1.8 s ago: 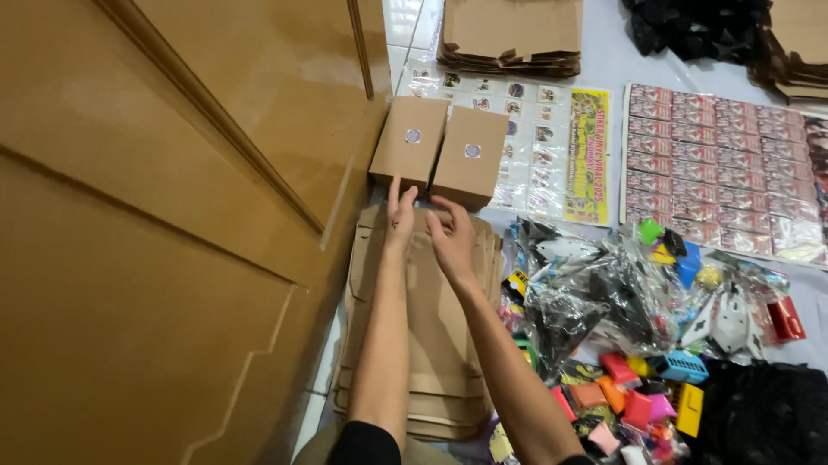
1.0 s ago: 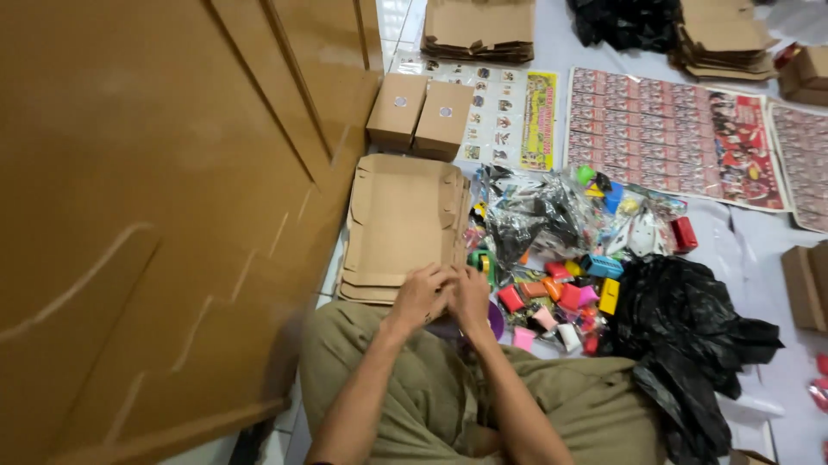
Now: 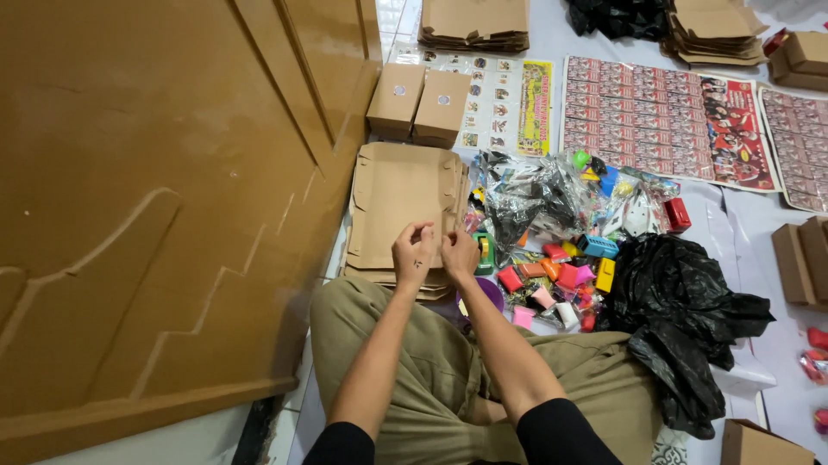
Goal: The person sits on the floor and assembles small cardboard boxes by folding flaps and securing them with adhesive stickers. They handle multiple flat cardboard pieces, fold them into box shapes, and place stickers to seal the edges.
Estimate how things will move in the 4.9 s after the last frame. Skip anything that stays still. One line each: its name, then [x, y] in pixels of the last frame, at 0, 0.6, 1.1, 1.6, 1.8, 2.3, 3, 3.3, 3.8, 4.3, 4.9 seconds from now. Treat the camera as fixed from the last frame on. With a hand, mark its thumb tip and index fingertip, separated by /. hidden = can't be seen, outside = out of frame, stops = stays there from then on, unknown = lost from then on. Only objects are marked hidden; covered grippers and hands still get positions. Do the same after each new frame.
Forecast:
flat brown cardboard box blank: [406, 208] [413, 190] [413, 185] [397, 180] [406, 130] [509, 203] [538, 222] [523, 242] [522, 268] [543, 291] [541, 335]
left hand: [427, 230]/[433, 225] [435, 254]/[435, 232] [396, 216]/[399, 220] [369, 169]/[381, 167] [360, 136]/[377, 129] [517, 308]/[523, 298] [481, 262]/[476, 267] [459, 234]/[462, 232] [454, 235]/[450, 224] [467, 216]/[469, 205] [482, 243]/[500, 242]
right hand: [444, 238]/[448, 238] [459, 217]/[458, 217] [415, 273]/[412, 255] [420, 278]/[417, 256] [416, 263]/[417, 244] [546, 239]/[557, 228] [578, 260]/[584, 252] [567, 266]/[576, 255] [586, 258]/[581, 251] [607, 241]/[641, 194] [616, 262]/[607, 250]

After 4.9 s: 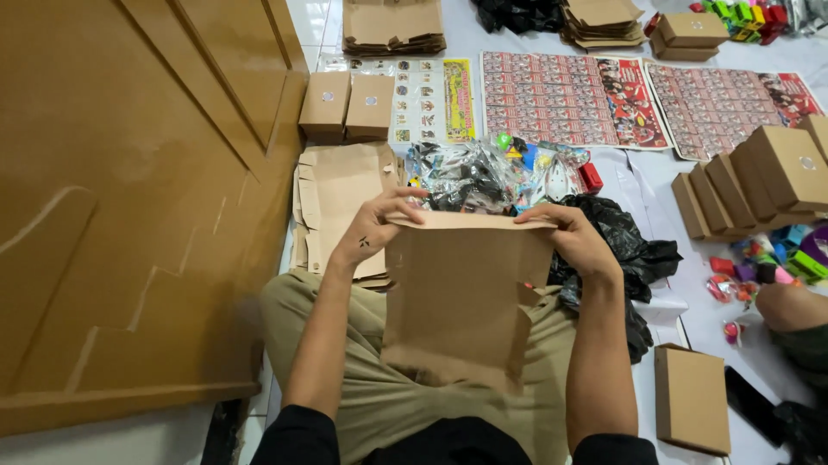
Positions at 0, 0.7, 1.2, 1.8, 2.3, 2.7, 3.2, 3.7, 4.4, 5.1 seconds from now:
flat brown cardboard box blank: [463, 294] [457, 288] [471, 271] [475, 237] [475, 267] [479, 284] [478, 315] [465, 284] [458, 272] [462, 259]
left hand: [411, 226]/[424, 221] [462, 223]/[455, 224] [455, 224]/[451, 224] [427, 206]/[420, 201] [417, 207]/[401, 168] [395, 208]/[402, 163] [395, 210]/[405, 189] [379, 209]/[380, 176] [415, 239]/[411, 204] [407, 238]/[399, 208]
right hand: [530, 228]/[520, 218] [551, 227]/[546, 192] [515, 228]/[519, 233] [531, 219]/[538, 196] [548, 200]/[553, 202] [548, 208]/[550, 205] [516, 223]/[514, 223] [536, 214]/[542, 205] [524, 252]/[524, 249] [545, 265]/[517, 244]

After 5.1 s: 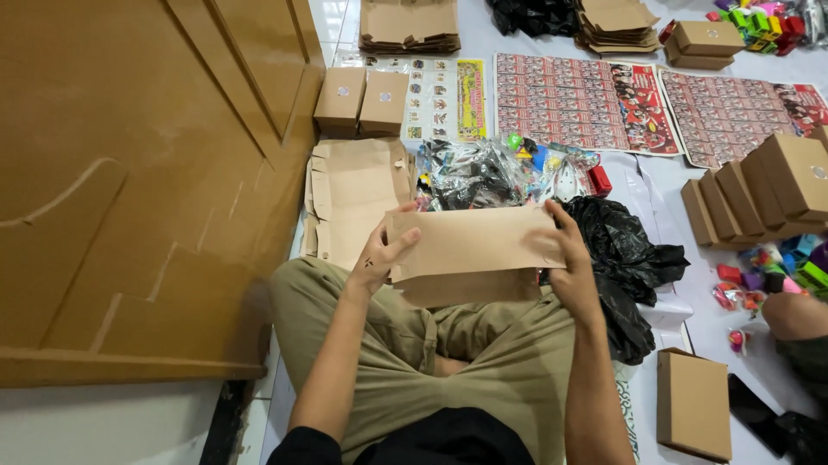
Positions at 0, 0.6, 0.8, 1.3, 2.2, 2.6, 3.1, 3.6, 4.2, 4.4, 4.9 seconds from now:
flat brown cardboard box blank: [471, 252] [465, 284] [467, 283] [466, 289] [464, 286] [466, 255] [452, 232] [457, 236] [464, 269] [466, 290] [468, 286]
left hand: [418, 229]/[411, 200] [442, 246]/[437, 241] [435, 247]/[424, 250] [440, 236]/[430, 197] [468, 261]/[462, 259] [436, 222]/[440, 228] [435, 227]/[391, 200] [412, 233]/[425, 223] [457, 215]/[443, 186] [484, 219]/[474, 214] [463, 202]/[464, 176]
right hand: [552, 260]/[525, 237] [482, 290]/[488, 255] [487, 281]/[495, 269] [491, 273]/[504, 277] [489, 269]/[495, 265] [497, 241]/[540, 192] [488, 260]/[491, 232] [533, 235]/[511, 234] [493, 251]/[498, 242] [496, 254]/[495, 237] [543, 237]/[536, 232]

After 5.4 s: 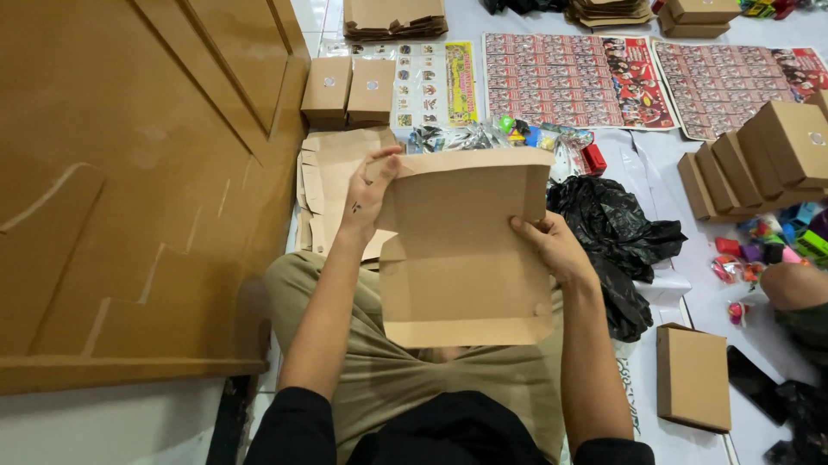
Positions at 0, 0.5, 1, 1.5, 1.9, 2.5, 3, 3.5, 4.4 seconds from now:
flat brown cardboard box blank: [466, 248] [467, 256] [464, 264] [444, 269] [450, 274] [450, 273] [455, 277] [466, 251] [462, 246]
left hand: [396, 155]/[397, 149] [403, 216]/[413, 207] [402, 227]/[410, 222] [410, 247]/[410, 213] [419, 242]/[414, 206] [455, 232]/[450, 233] [465, 236]/[459, 237] [405, 210]/[413, 189] [396, 220]/[385, 194]
right hand: [512, 224]/[513, 224] [527, 225]/[520, 218] [522, 235]/[510, 226] [504, 242]/[496, 229] [478, 251]/[476, 244] [485, 246]/[481, 245] [491, 243]/[484, 247] [524, 229]/[518, 214] [527, 235]/[534, 210]

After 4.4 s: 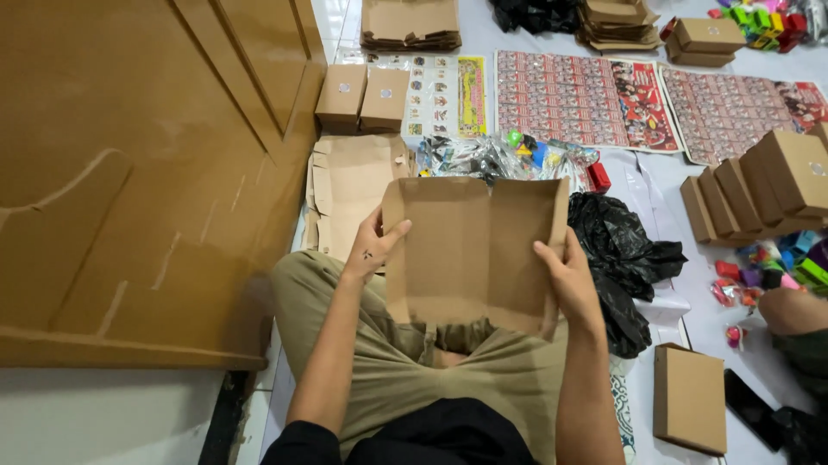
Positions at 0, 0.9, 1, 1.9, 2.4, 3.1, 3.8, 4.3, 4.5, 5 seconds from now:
flat brown cardboard box blank: [474, 254] [497, 287] [501, 289] [491, 302] [497, 309] [482, 303] [476, 311] [479, 296] [482, 300] [475, 293]
left hand: [411, 224]/[401, 199] [413, 225]/[412, 213] [412, 226]/[412, 213] [426, 247]/[428, 238] [437, 242]/[432, 224] [436, 245]/[428, 229] [481, 269]/[484, 257] [470, 262]/[478, 245] [473, 258]/[496, 231] [498, 252]/[509, 233]
right hand: [538, 247]/[546, 223] [477, 213]/[471, 183] [479, 208]/[474, 196] [475, 251]/[475, 256] [470, 265]/[476, 256] [512, 252]/[509, 237] [495, 268]/[491, 256] [544, 258]/[548, 231] [556, 254]/[553, 245] [542, 250]/[544, 255]

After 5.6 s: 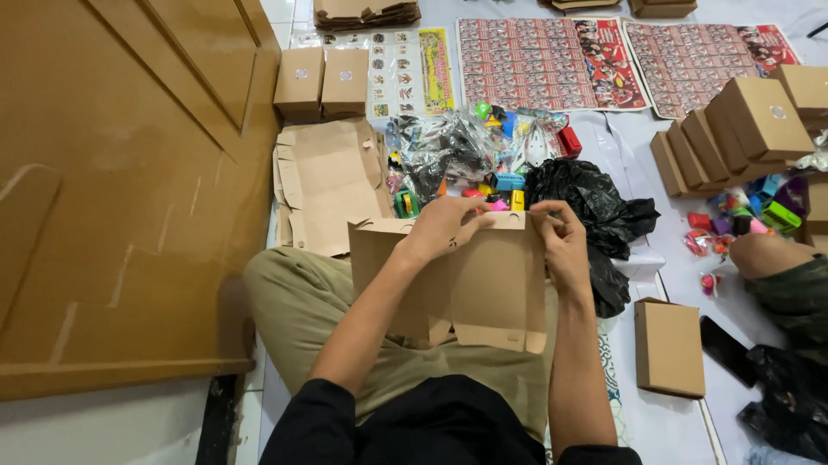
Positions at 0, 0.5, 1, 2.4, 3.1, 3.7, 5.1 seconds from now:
flat brown cardboard box blank: [450, 278] [475, 218] [457, 201] [435, 286] [435, 280] [444, 284] [447, 266]
left hand: [487, 218]/[490, 213] [403, 194]/[408, 185] [411, 205]/[393, 197] [421, 234]/[436, 216] [426, 225]/[435, 217] [425, 226]/[459, 217] [450, 205]/[458, 190]
right hand: [539, 215]/[534, 212] [577, 221]/[574, 218] [542, 237]/[553, 220] [521, 233]/[516, 226] [505, 237]/[513, 221] [514, 235]/[517, 225] [510, 232]/[512, 220]

